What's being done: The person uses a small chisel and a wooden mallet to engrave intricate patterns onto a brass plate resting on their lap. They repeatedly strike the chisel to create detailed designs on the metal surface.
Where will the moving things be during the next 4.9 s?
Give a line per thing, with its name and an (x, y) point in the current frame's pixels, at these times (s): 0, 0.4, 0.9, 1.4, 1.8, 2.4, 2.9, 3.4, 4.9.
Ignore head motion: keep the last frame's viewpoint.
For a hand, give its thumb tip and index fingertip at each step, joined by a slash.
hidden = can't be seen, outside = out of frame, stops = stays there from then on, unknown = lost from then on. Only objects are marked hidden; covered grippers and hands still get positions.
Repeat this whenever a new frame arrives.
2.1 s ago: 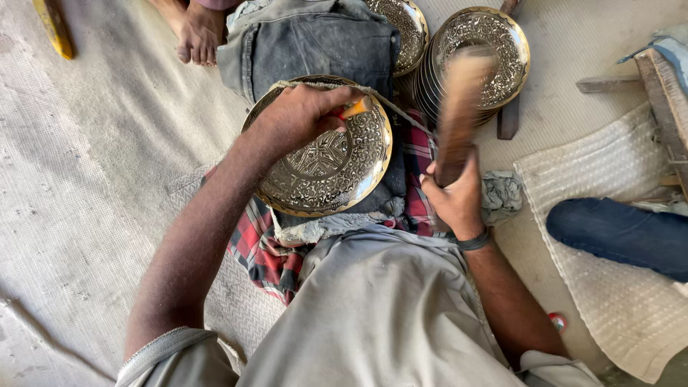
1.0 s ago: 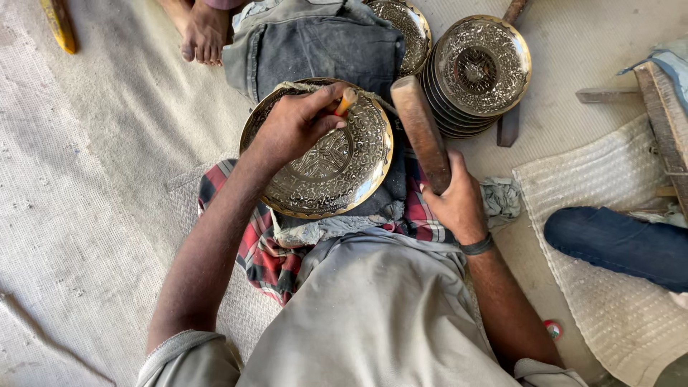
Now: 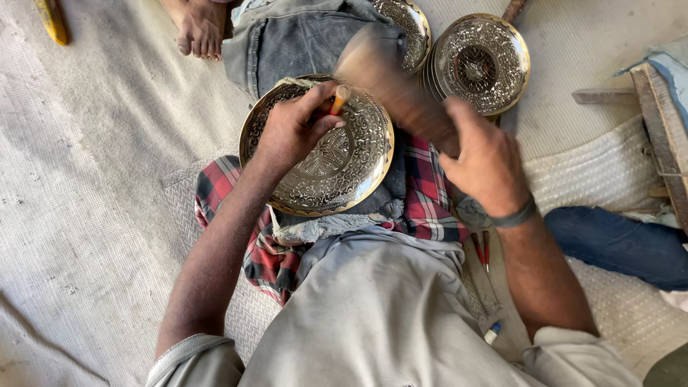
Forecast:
small orange-handled chisel: (338, 103) (338, 106) (340, 106) (338, 110) (340, 113) (360, 106) (363, 109) (358, 104) (355, 96)
wooden mallet stick: (409, 99) (416, 93) (455, 83) (424, 121) (420, 131) (423, 132) (447, 116) (419, 112) (451, 113)
left hand: (345, 127)/(338, 92) (344, 126)/(339, 92) (343, 128)/(339, 90) (341, 128)/(340, 91) (343, 130)/(344, 93) (358, 125)/(366, 87) (360, 121)/(372, 93) (354, 120)/(363, 91) (350, 113)/(364, 77)
right hand: (443, 146)/(449, 100) (440, 138)/(454, 91) (434, 149)/(449, 99) (437, 149)/(452, 99) (432, 158)/(447, 113) (425, 181)/(442, 146) (425, 161)/(450, 132) (440, 156)/(458, 114) (444, 157)/(466, 119)

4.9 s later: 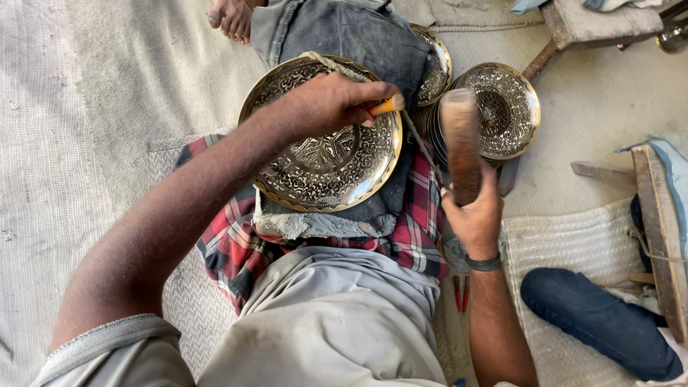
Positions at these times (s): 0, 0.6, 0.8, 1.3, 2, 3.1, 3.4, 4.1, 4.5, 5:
small orange-handled chisel: (383, 108) (383, 120) (386, 123) (381, 122) (376, 123) (371, 124) (365, 126) (358, 119) (141, 160) (220, 183)
wooden mallet stick: (462, 148) (440, 151) (442, 156) (464, 151) (483, 156) (446, 152) (450, 150) (487, 154) (466, 175) (444, 180)
left hand: (373, 122)/(397, 91) (373, 133)/(406, 107) (370, 134)/(404, 109) (369, 132)/(401, 109) (360, 136)/(397, 114) (353, 134)/(384, 117) (349, 137)/(382, 116) (346, 132)/(374, 109) (158, 165)/(122, 141) (243, 194)/(217, 173)
right hand: (446, 189)/(475, 157) (442, 186)/(468, 159) (442, 191)/(469, 163) (439, 191)/(470, 164) (442, 193)/(465, 165) (437, 191)/(463, 161) (435, 191)/(458, 164) (436, 189)/(456, 161) (426, 204)/(452, 178) (421, 197)/(437, 169)

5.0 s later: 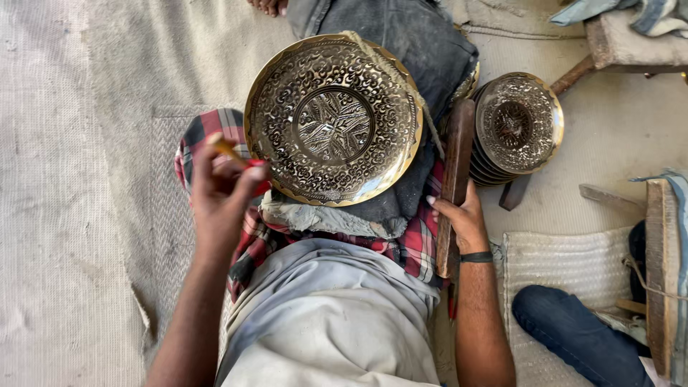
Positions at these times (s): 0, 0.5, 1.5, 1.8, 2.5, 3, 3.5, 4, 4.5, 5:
small orange-handled chisel: (234, 158) (351, 110) (354, 108) (357, 107) (359, 119) (360, 119) (362, 121) (361, 123) (365, 128) (364, 133)
wooden mallet stick: (455, 185) (475, 170) (446, 100) (476, 77) (502, 138) (479, 125) (487, 79) (487, 85) (460, 120) (475, 146)
left hand: (258, 173)/(232, 147) (370, 123)/(347, 90) (370, 122)/(352, 92) (372, 126)/(353, 93) (371, 133)/(356, 98) (371, 138)/(359, 110) (370, 142)/(359, 109) (369, 145)/(359, 113) (373, 147)/(364, 110) (372, 149)/(366, 114)
right hand: (430, 200)/(449, 174) (442, 198)/(486, 153) (519, 142)/(487, 84) (497, 133)/(517, 62) (503, 140)/(490, 81) (499, 146)/(487, 92) (489, 157)/(506, 89) (492, 148)/(517, 81) (493, 163)/(497, 105) (484, 165)/(485, 113)

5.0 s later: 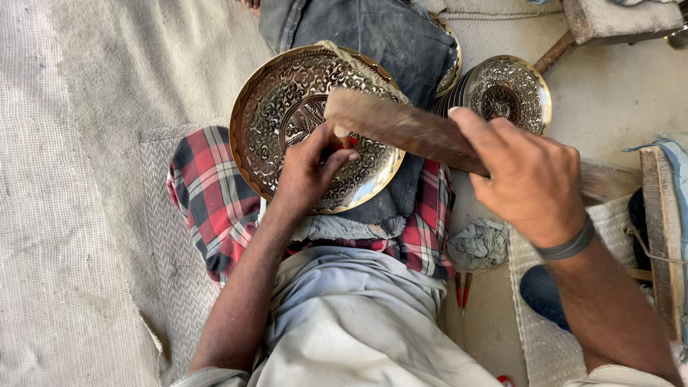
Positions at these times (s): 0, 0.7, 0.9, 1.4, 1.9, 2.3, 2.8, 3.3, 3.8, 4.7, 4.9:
small orange-handled chisel: (345, 138) (343, 134) (343, 137) (343, 142) (342, 141) (340, 143) (338, 149) (341, 148) (342, 149) (294, 72) (283, 121)
wooden mallet stick: (457, 143) (487, 90) (436, 119) (438, 149) (425, 124) (427, 134) (429, 158) (460, 124) (481, 134) (424, 142) (435, 107)
left hand: (355, 154)/(345, 118) (352, 161)/(340, 122) (352, 159)/(342, 119) (350, 161)/(343, 123) (348, 166)/(339, 140) (345, 165)/(342, 130) (343, 167)/(345, 131) (339, 170)/(342, 139) (336, 170)/(345, 136) (302, 108)/(292, 75) (292, 125)/(282, 99)
right hand: (468, 160)/(463, 109) (464, 160)/(480, 101) (464, 167)/(472, 104) (461, 179)/(461, 118) (457, 177)/(459, 127) (455, 174)/(462, 121) (452, 182)/(457, 133) (446, 192)/(460, 143) (439, 186)/(460, 148) (390, 196)/(419, 159) (404, 154)/(439, 112)

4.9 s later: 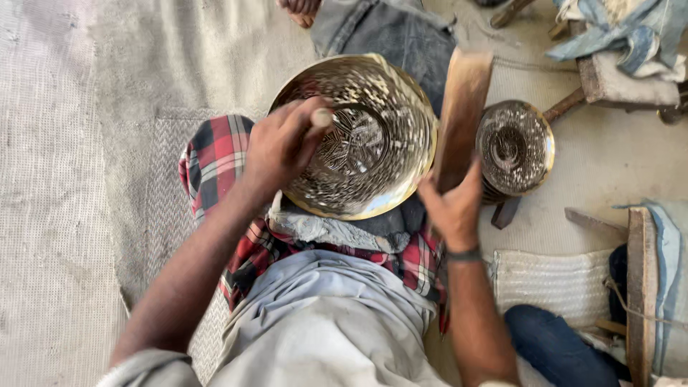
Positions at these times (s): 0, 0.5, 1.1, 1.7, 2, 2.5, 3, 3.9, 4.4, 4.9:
small orange-handled chisel: (321, 119) (368, 148) (370, 157) (375, 152) (373, 159) (374, 156) (375, 159) (372, 165) (372, 167) (371, 172)
wooden mallet stick: (457, 134) (458, 165) (465, 177) (464, 151) (459, 187) (515, 165) (511, 170) (504, 184) (497, 196) (454, 192)
left hand: (328, 125)/(326, 99) (369, 170)/(367, 130) (374, 175)/(376, 141) (375, 176)/(377, 146) (374, 178)/(377, 147) (372, 179)/(380, 145) (367, 178)/(380, 146) (363, 184)/(381, 153) (362, 186)/(385, 155) (361, 186)/(386, 161)
right hand: (421, 172)/(459, 140) (433, 206)/(462, 176) (477, 204)/(494, 156) (470, 208)/(493, 167) (474, 208)/(496, 166) (459, 214)/(481, 175) (460, 217)/(483, 186) (444, 228)/(469, 192) (441, 231)/(465, 207) (435, 235)/(461, 201)

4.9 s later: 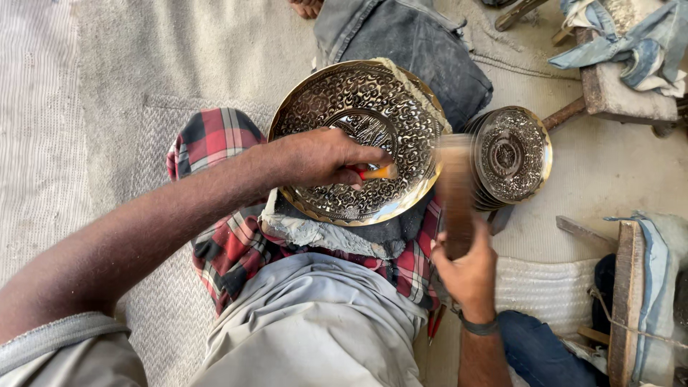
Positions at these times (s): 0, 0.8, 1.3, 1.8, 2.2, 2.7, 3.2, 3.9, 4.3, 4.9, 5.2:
small orange-handled chisel: (375, 173) (367, 177) (328, 147) (379, 150) (387, 166) (387, 164) (382, 168) (387, 169) (386, 173) (381, 176) (381, 179)
wooden mallet stick: (457, 198) (421, 208) (500, 109) (469, 185) (445, 196) (451, 192) (450, 203) (503, 199) (462, 200) (430, 209) (433, 210)
left hand: (364, 186)/(392, 163) (361, 184)/(389, 167) (340, 153)/(331, 129) (378, 175)/(386, 132) (382, 186)/(398, 152) (383, 182)/(394, 150) (381, 186)/(386, 164) (379, 189)/(393, 157) (375, 188)/(399, 158) (375, 191)/(397, 166) (374, 194)/(395, 169)
right hand: (434, 240)/(463, 207) (425, 242)/(452, 218) (441, 157)/(479, 123) (437, 224)/(466, 203) (442, 233)/(476, 200) (468, 234)/(491, 191) (462, 235)/(489, 196) (453, 235)/(475, 214) (447, 243)/(470, 222) (441, 250)/(467, 218) (440, 252)/(465, 220)

